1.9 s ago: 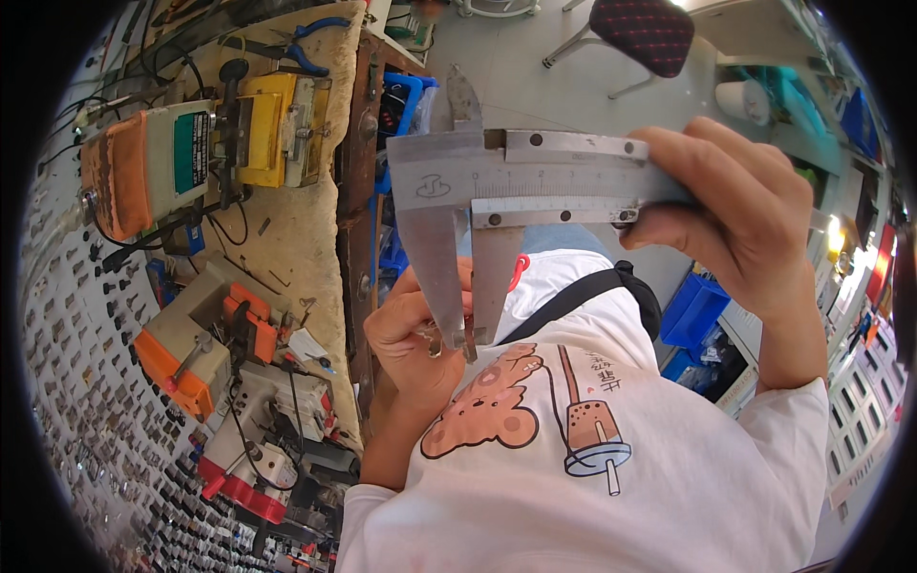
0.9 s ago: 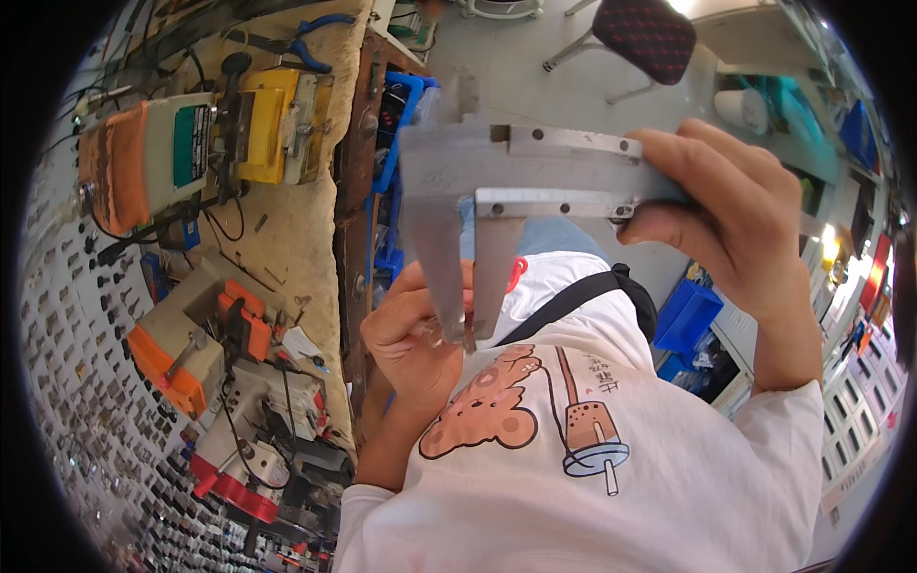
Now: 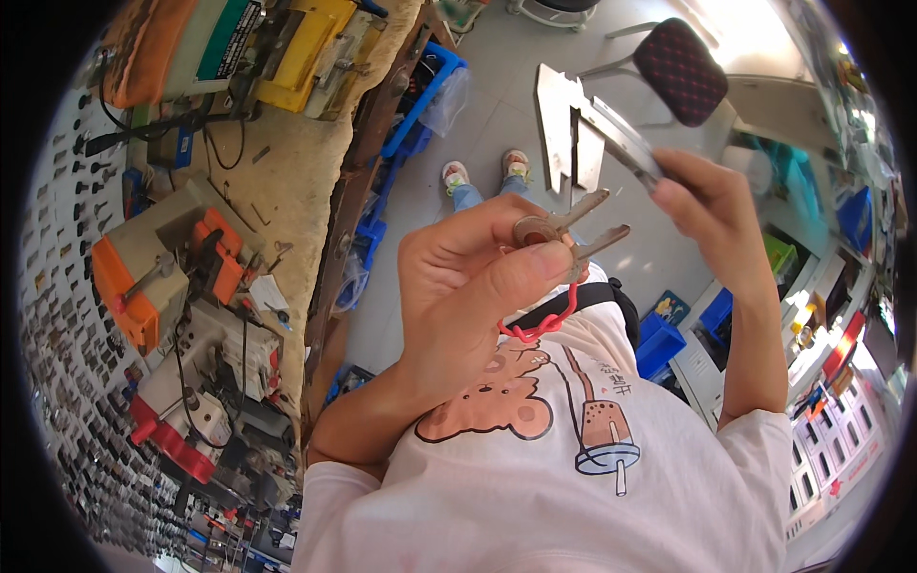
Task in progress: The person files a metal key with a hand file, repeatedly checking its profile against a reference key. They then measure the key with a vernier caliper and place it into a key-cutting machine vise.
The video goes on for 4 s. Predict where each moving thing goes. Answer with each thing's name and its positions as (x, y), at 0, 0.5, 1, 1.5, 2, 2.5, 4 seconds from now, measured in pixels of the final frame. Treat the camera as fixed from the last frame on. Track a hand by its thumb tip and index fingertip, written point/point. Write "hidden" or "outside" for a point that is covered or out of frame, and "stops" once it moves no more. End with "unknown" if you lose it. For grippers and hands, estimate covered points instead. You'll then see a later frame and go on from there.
steel vernier caliper: (590, 120) (581, 140) (583, 138) (578, 132) (585, 129) (603, 170) (597, 115)
metal key with red loop: (582, 255) (570, 267) (576, 253) (577, 243) (558, 277) (545, 324) (563, 249)
plain metal key: (550, 223) (550, 231) (552, 222) (539, 223) (513, 258) (508, 312) (529, 231)
left hand: (527, 251)/(568, 242) (516, 245)/(562, 273) (541, 247)/(575, 240) (550, 254)/(561, 222) (526, 271)/(539, 247) (530, 313)/(539, 286) (515, 258)/(542, 249)
right hand: (649, 186)/(638, 163) (643, 199)/(636, 184) (646, 200)/(638, 189) (643, 201)/(634, 186) (651, 209)/(657, 160) (684, 240)/(703, 168) (652, 182)/(646, 152)

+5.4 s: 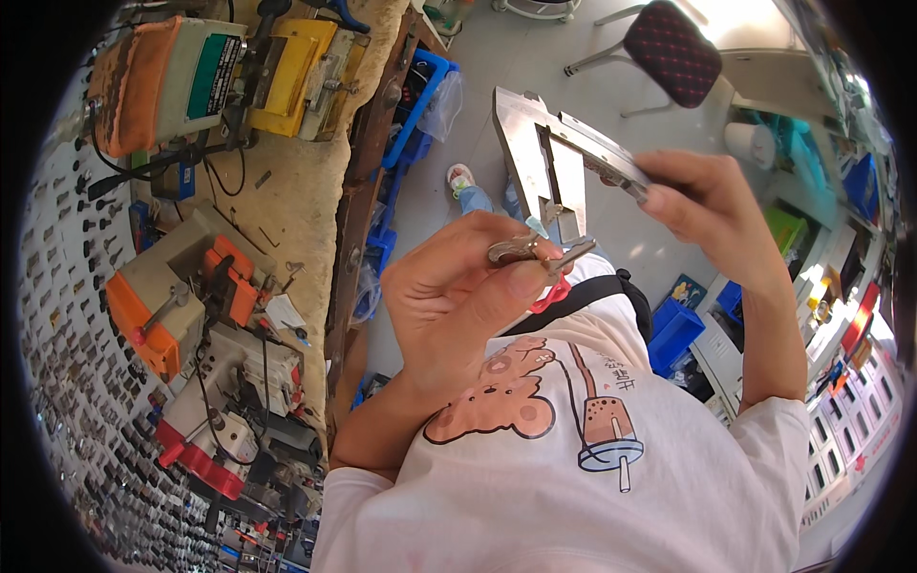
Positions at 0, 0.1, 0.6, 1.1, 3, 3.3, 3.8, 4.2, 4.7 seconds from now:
steel vernier caliper: (565, 139) (564, 138) (563, 129) (580, 166) (562, 136) (587, 95) (566, 118) (561, 118) (566, 130)
metal key with red loop: (562, 261) (558, 262) (546, 262) hidden hidden (533, 246) (528, 220) (515, 214) (508, 253)
plain metal key: (516, 249) (514, 249) (501, 252) hidden hidden (492, 225) (484, 200) (471, 198) (459, 246)
left hand: (535, 274)/(548, 248) (533, 275)/(546, 249) (493, 265)/(528, 256) (537, 331)/(526, 306) (491, 298)/(523, 290) (503, 253)/(526, 238) (482, 227)/(517, 211) (481, 223)/(509, 204) (483, 267)/(489, 240)
right hand: (636, 200)/(620, 181) (636, 196)/(621, 174) (641, 190)/(635, 155) (683, 238)/(700, 155) (662, 208)/(664, 139) (648, 157)/(642, 145) (633, 178)/(625, 165) (631, 183)/(619, 169) (640, 199)/(639, 167)

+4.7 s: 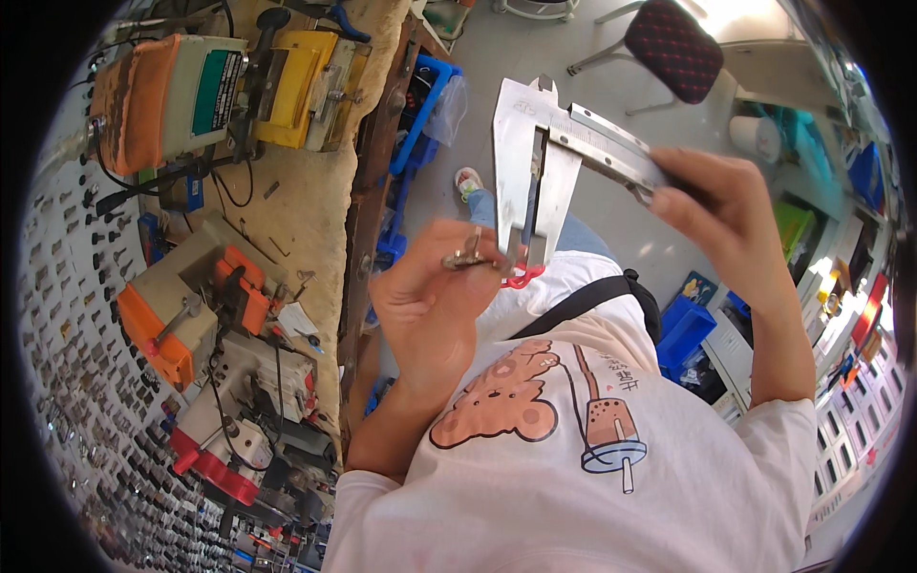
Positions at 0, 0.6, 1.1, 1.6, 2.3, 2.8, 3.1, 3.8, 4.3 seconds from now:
steel vernier caliper: (567, 135) (580, 186) (570, 121) (244, 202) (264, 181) (264, 181) hidden hidden hidden
metal key with red loop: (513, 261) (510, 340) (454, 324) (239, 305) outside hidden hidden hidden hidden
plain metal key: (466, 255) (462, 328) (435, 304) (233, 315) outside hidden hidden hidden hidden
left hand: (489, 275)/(494, 248) (501, 323)/(495, 300) (430, 317)/(447, 314) (237, 320)/(245, 307) outside unknown
right hand: (643, 202)/(642, 169) (668, 259)/(687, 170) (617, 170)/(618, 126) (272, 208)/(278, 199) outside unknown

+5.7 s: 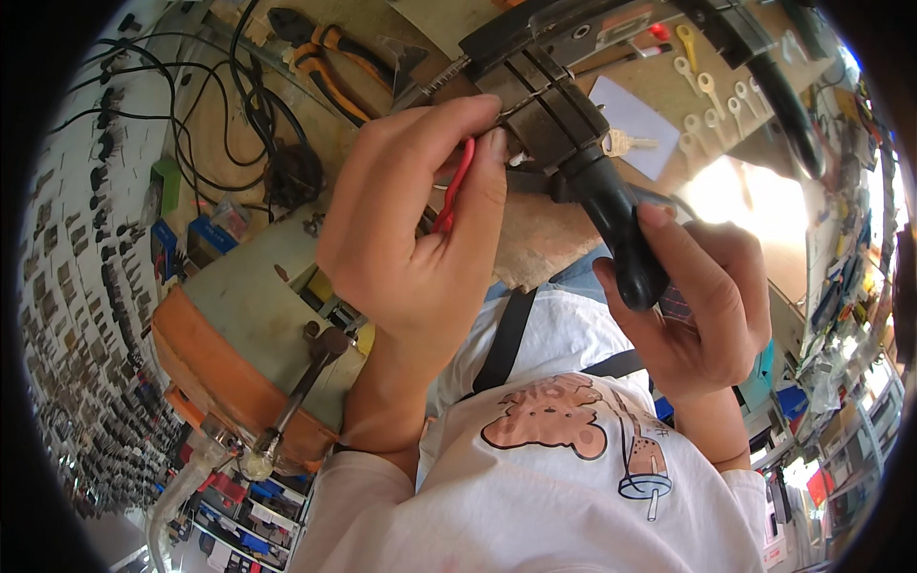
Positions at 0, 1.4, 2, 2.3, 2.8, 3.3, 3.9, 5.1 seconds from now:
metal key with red loop: (504, 113) (504, 115) (498, 118) (498, 119) (453, 84) (472, 100) (557, 126) hidden
plain metal key: hidden hidden hidden hidden hidden hidden (835, 272) (698, 6)
black key vise handle: (620, 232) (620, 228) (622, 231) (623, 225) (599, 170) (613, 200) (658, 175) (658, 175)
black key vise handle: (788, 115) (788, 115) (788, 115) (788, 115) (788, 115) (788, 115) (788, 115) (730, 132)
left hand: (488, 133)/(476, 106) (485, 131)/(474, 104) (487, 140)/(467, 120) (489, 140)/(469, 119) (454, 105)/(431, 62) (458, 128)/(436, 91) (755, 315)/(796, 277) (667, 17)/outside
right hand: (605, 262)/(652, 203) (604, 267)/(646, 210) (619, 253)/(659, 186) (632, 260)/(650, 191) (636, 224)/(675, 120) (632, 273)/(663, 177) (866, 281)/(825, 115) (748, 190)/(783, 126)

